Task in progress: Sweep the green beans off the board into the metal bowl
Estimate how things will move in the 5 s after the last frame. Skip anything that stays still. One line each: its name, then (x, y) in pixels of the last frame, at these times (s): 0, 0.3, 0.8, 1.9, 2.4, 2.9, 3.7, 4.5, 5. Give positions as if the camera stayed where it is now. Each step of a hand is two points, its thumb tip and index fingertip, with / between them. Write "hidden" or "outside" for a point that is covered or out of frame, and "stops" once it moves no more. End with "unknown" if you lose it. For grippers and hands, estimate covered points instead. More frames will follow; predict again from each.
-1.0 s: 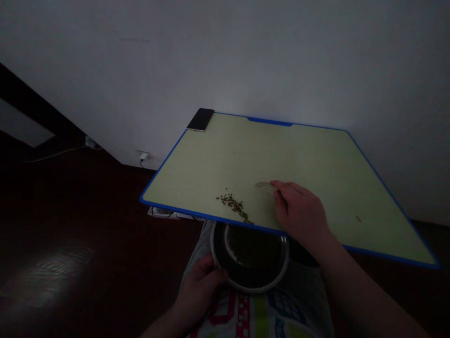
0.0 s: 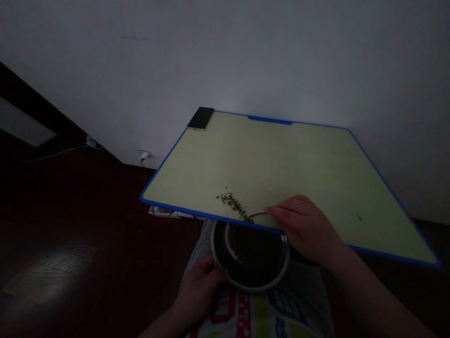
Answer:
clear plastic scraper: (259, 215) (256, 212) (261, 214) (259, 217) (258, 219) (258, 220) (247, 214) (254, 214) (257, 209)
right hand: (280, 214)/(262, 212) (277, 212)/(258, 210) (282, 216)/(262, 212) (281, 219)/(263, 216) (280, 220)/(263, 217) (280, 221)/(263, 218) (269, 216)/(251, 212) (276, 217)/(257, 212) (279, 214)/(261, 208)

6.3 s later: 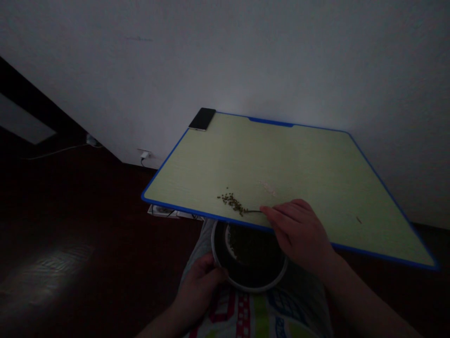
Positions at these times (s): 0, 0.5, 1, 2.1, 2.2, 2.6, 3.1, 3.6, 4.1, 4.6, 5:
clear plastic scraper: (254, 212) (258, 209) (254, 210) (257, 214) (257, 215) (258, 217) (256, 209) (258, 203) (256, 213) (256, 218) (257, 219)
right hand: (274, 216)/(259, 211) (277, 213)/(263, 207) (274, 215)/(257, 210) (278, 212)/(261, 212) (279, 213)/(262, 213) (278, 217)/(262, 217) (275, 211)/(260, 208) (277, 207)/(264, 203) (275, 212)/(261, 212) (275, 216)/(262, 215) (276, 218)/(262, 217)

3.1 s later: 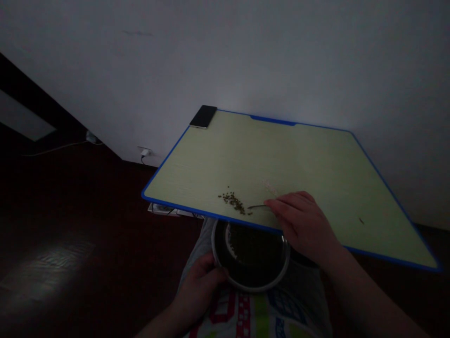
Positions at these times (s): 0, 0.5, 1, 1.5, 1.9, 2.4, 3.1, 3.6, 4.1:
clear plastic scraper: (258, 207) (261, 201) (258, 211) (258, 215) (260, 216) (254, 215) (254, 209) (258, 207) (257, 205)
right hand: (278, 208)/(262, 205) (281, 204)/(267, 200) (278, 210)/(264, 209) (278, 213)/(264, 212) (279, 216)/(264, 214) (275, 216)/(258, 214) (271, 215)/(255, 210) (275, 213)/(262, 207) (272, 211)/(261, 204)

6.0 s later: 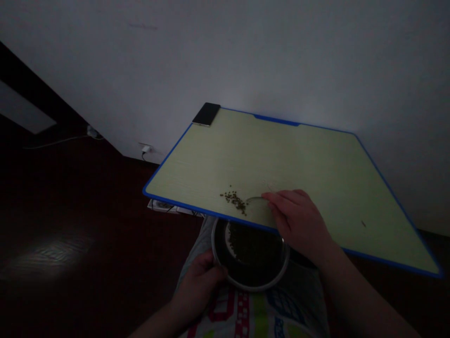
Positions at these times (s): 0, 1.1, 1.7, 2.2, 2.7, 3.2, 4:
clear plastic scraper: (256, 200) (254, 210) (262, 203) (265, 194) (257, 209) (260, 202) (254, 205)
right hand: (273, 203)/(259, 198) (274, 212)/(258, 208) (278, 207)/(266, 202) (280, 198)/(270, 193) (276, 211)/(262, 207) (277, 206)/(265, 200) (271, 207)/(257, 204)

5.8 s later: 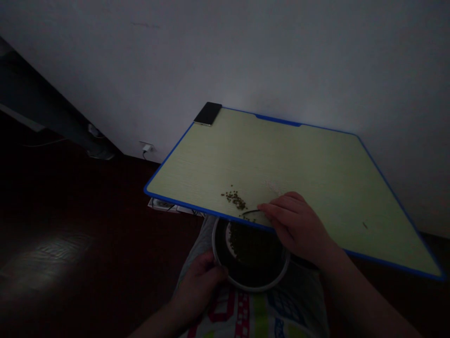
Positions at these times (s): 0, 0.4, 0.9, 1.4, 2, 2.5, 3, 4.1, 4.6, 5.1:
clear plastic scraper: (252, 212) (252, 215) (252, 211) (251, 215) (261, 219) (258, 198) (276, 190) (256, 214) (260, 219) (256, 204)
right hand: (271, 213)/(255, 210) (270, 215)/(256, 213) (270, 213)/(257, 209) (271, 216)/(257, 214) (281, 223)/(264, 218) (273, 206)/(261, 198) (289, 197)/(279, 188) (278, 215)/(263, 211) (280, 220)/(265, 216) (272, 212)/(260, 204)

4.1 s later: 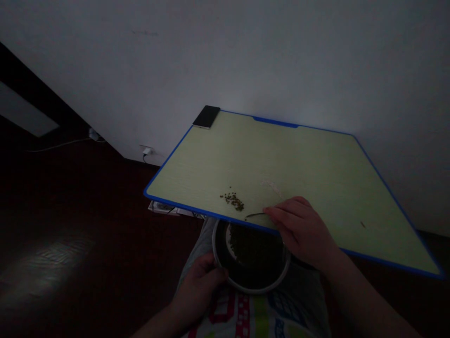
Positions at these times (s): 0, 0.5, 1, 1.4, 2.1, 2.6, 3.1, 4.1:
clear plastic scraper: (256, 215) (259, 220) (255, 205) (271, 199) (271, 196) (270, 195) (272, 191) (274, 186)
right hand: (277, 216)/(262, 213) (279, 220)/(265, 217) (271, 213)/(259, 206) (284, 206)/(275, 198) (283, 204)/(274, 195) (281, 200)/(274, 190) (284, 197)/(277, 187) (283, 191)/(278, 180)

